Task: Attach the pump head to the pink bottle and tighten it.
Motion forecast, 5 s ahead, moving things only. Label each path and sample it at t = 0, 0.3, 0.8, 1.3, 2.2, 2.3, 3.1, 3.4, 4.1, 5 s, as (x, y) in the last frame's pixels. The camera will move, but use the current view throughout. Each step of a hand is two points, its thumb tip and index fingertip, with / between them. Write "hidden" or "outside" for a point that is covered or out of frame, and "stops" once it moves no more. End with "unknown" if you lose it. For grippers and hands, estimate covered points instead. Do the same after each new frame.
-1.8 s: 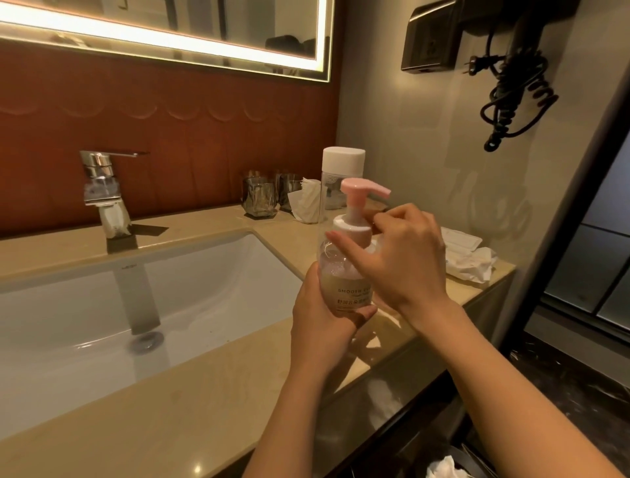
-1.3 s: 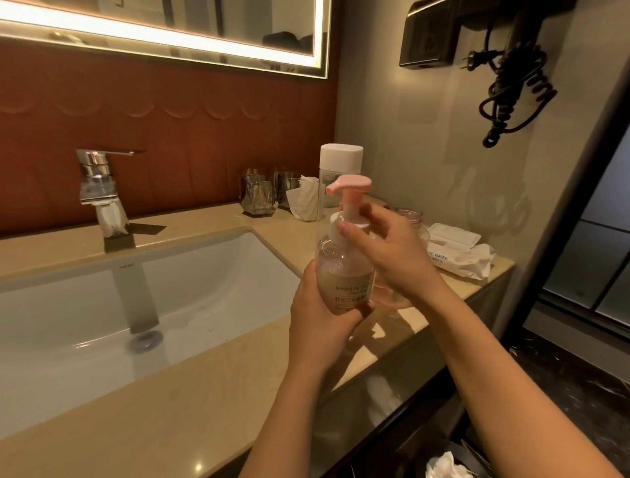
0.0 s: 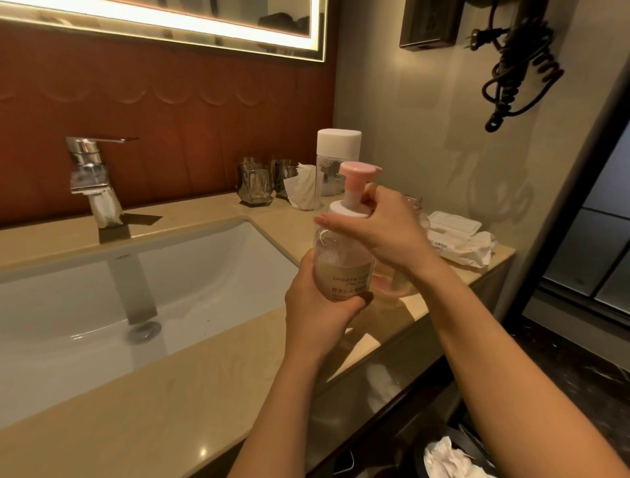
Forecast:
pink bottle with cream label: (344, 262) (342, 263) (342, 262) (338, 263) (344, 265) (346, 265) (367, 231) (365, 233) (391, 216) (391, 216)
pink pump head: (355, 187) (352, 188) (347, 188) (347, 187) (346, 187) (349, 188) (349, 178) (347, 176) (357, 170) (357, 170)
pink bottle with cream label: (396, 274) (396, 274) (396, 274) (396, 274) (396, 274) (396, 274) (417, 241) (418, 241) (398, 265) (352, 265)
left hand: (374, 295)/(337, 245) (376, 293)/(335, 241) (372, 295)/(340, 248) (374, 293)/(338, 249) (370, 293)/(335, 248) (370, 295)/(335, 247) (371, 271)/(334, 238) (364, 272)/(327, 236) (380, 301)/(321, 229) (374, 308)/(327, 247)
right hand: (317, 211)/(337, 193) (324, 204)/(322, 193) (311, 202)/(339, 194) (305, 207)/(344, 191) (310, 211)/(332, 196) (313, 212)/(333, 195) (384, 241)/(413, 191) (382, 237)/(409, 194) (351, 265)/(396, 202) (365, 240)/(377, 218)

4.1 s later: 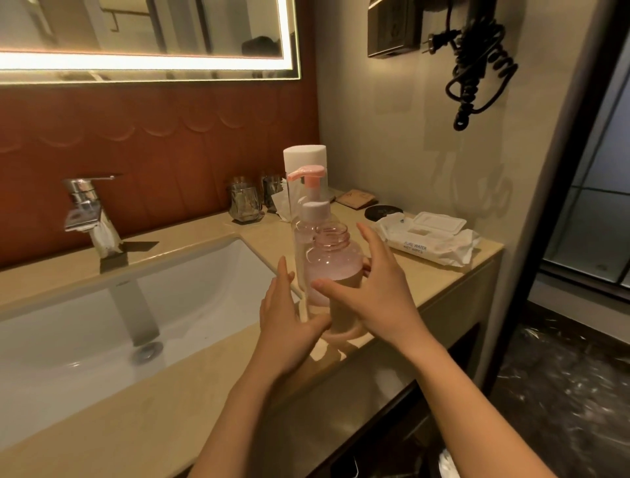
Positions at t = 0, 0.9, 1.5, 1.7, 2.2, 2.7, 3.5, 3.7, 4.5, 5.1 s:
pink bottle with cream label: (334, 279) (310, 279) (308, 281) (308, 281) (307, 283) (307, 282) (308, 279) (309, 280) stops
pink pump head: hidden (351, 246) (375, 252) (410, 241) (413, 139) (304, 49) (298, 169) (297, 193) (303, 214) (304, 207)
left hand: (344, 311)/(287, 245) (342, 317)/(295, 261) (341, 316)/(298, 268) (340, 317)/(298, 269) (340, 319)/(299, 276) (342, 316)/(295, 271) (341, 319)/(300, 277) stops
right hand: (311, 278)/(356, 213) (343, 249)/(355, 226) (385, 252)/(392, 248) (432, 229)/(430, 225) (414, 100)/(435, 77) outside (278, 137)/(287, 121) (282, 167)/(288, 150) (291, 200)/(296, 176) (264, 236)/(302, 212)

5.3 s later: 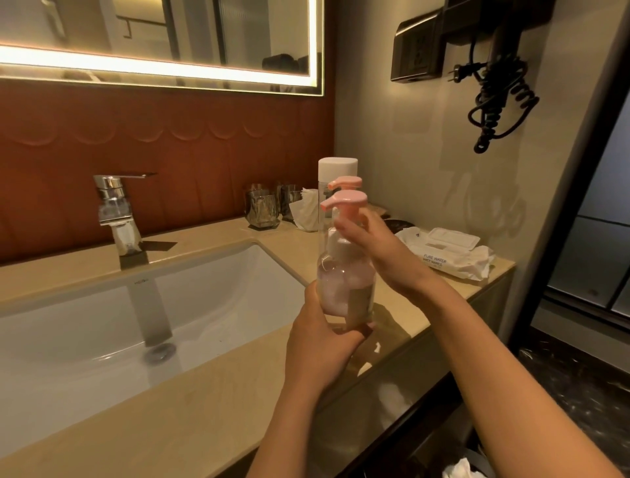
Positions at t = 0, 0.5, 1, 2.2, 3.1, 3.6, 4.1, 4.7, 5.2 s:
right hand: (325, 221)/(329, 206) (339, 232)/(357, 219) (333, 231)/(329, 218) (328, 244)/(330, 221) (335, 249)/(330, 221) (328, 240)/(322, 222) (319, 246)/(336, 222) (337, 244)/(332, 223) (334, 239)/(329, 221)

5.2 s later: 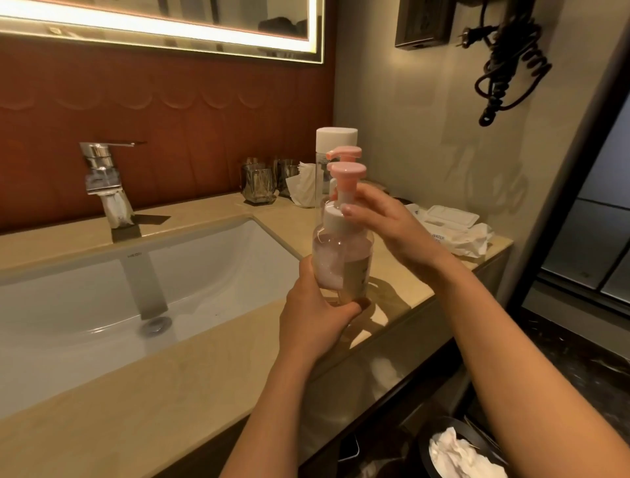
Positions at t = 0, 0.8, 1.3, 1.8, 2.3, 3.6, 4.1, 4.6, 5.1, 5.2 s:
pink bottle with cream label: hidden hidden (344, 233) (344, 233) (344, 233) (344, 233) (339, 207) (350, 227) (318, 229) (295, 226)
pink pump head: (346, 155) (346, 155) (346, 155) (346, 155) (346, 155) (346, 155) (340, 150) (346, 172) (303, 167) (281, 161)
pink bottle with cream label: (342, 259) (341, 261) (389, 260) (400, 233) (394, 229) (389, 223) (389, 223) (389, 220) (363, 240) (340, 239)
pink pump head: (345, 191) (347, 192) (394, 191) (405, 174) (399, 170) (399, 171) (399, 171) (399, 166) (366, 174) (342, 169)
left hand: (373, 298)/(332, 257) (384, 298)/(339, 256) (389, 298)/(366, 242) (405, 287)/(383, 227) (410, 287)/(379, 243) (344, 226)/(335, 229) (355, 186)/(330, 192) (367, 199)/(347, 182) (334, 190)/(307, 189) (310, 180)/(287, 193)
right hand: (331, 209)/(327, 191) (313, 240)/(347, 189) (368, 272)/(402, 228) (382, 240)/(414, 208) (379, 235)/(415, 205) (371, 222)/(380, 236) (389, 183)/(414, 223) (374, 184)/(405, 184) (344, 201)/(373, 201) (321, 198)/(349, 198)

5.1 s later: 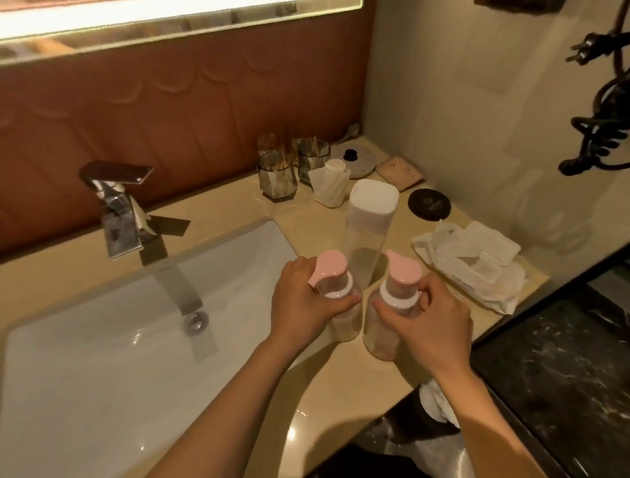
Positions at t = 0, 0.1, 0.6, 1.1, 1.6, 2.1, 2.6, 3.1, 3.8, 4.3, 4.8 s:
pink bottle with cream label: (344, 313) (321, 310) (228, 212) (209, 190) (201, 196) stops
pink pump head: (332, 272) (309, 268) (215, 177) (194, 154) (181, 153) stops
pink bottle with cream label: (388, 325) (365, 327) (264, 224) (241, 188) (237, 194) stops
pink pump head: (402, 279) (375, 278) (260, 169) (227, 139) (222, 143) (222, 143) (222, 143) (222, 143) (222, 143) hidden hidden
tall clear bottle with white cap: (367, 232) (367, 232) (367, 232) (367, 232) (367, 232) (367, 232) (342, 204) (295, 162) (295, 169) hidden hidden
left hand: (363, 291)/(335, 270) (339, 288)/(312, 271) (235, 189)/(216, 179) (207, 163)/(188, 154) (225, 184)/(173, 171) (314, 248)/(318, 245) (353, 237)/(333, 207) (308, 190)/(290, 166) (241, 251)/(219, 238) outside outside
right hand: (374, 302)/(404, 291) (350, 303)/(379, 291) (240, 192)/(266, 179) (216, 160)/(237, 149) (229, 176)/(254, 158) (324, 282)/(330, 285) (332, 248)/(342, 227) (293, 209)/(307, 183) (238, 254)/(252, 225) outside outside

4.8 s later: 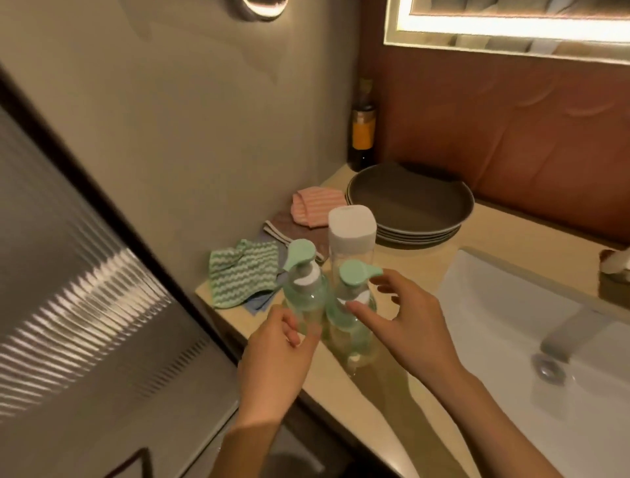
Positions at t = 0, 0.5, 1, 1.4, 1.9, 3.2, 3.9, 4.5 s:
green pump bottle: (306, 290) (307, 299) (379, 319) (494, 247) (530, 206) stops
green pump bottle: (350, 313) (355, 312) (436, 310) (556, 246) (579, 215) stops
tall clear bottle with white cap: (351, 251) (351, 251) (351, 251) (351, 251) hidden (352, 257) (429, 229) (441, 219)
left hand: (321, 321)/(300, 329) (321, 294)/(294, 264) (419, 311)/(400, 281) (540, 230)/(530, 214) (562, 193)/(544, 180) (364, 299)/(331, 274) (424, 249)/(415, 227) (438, 257)/(407, 210)
right hand: (346, 301)/(361, 269) (340, 317)/(357, 282) (428, 301)/(454, 273) (549, 225)/(585, 214) (570, 196)/(601, 192) (342, 259)/(354, 199) (422, 235)/(437, 185) (432, 226)/(467, 164)

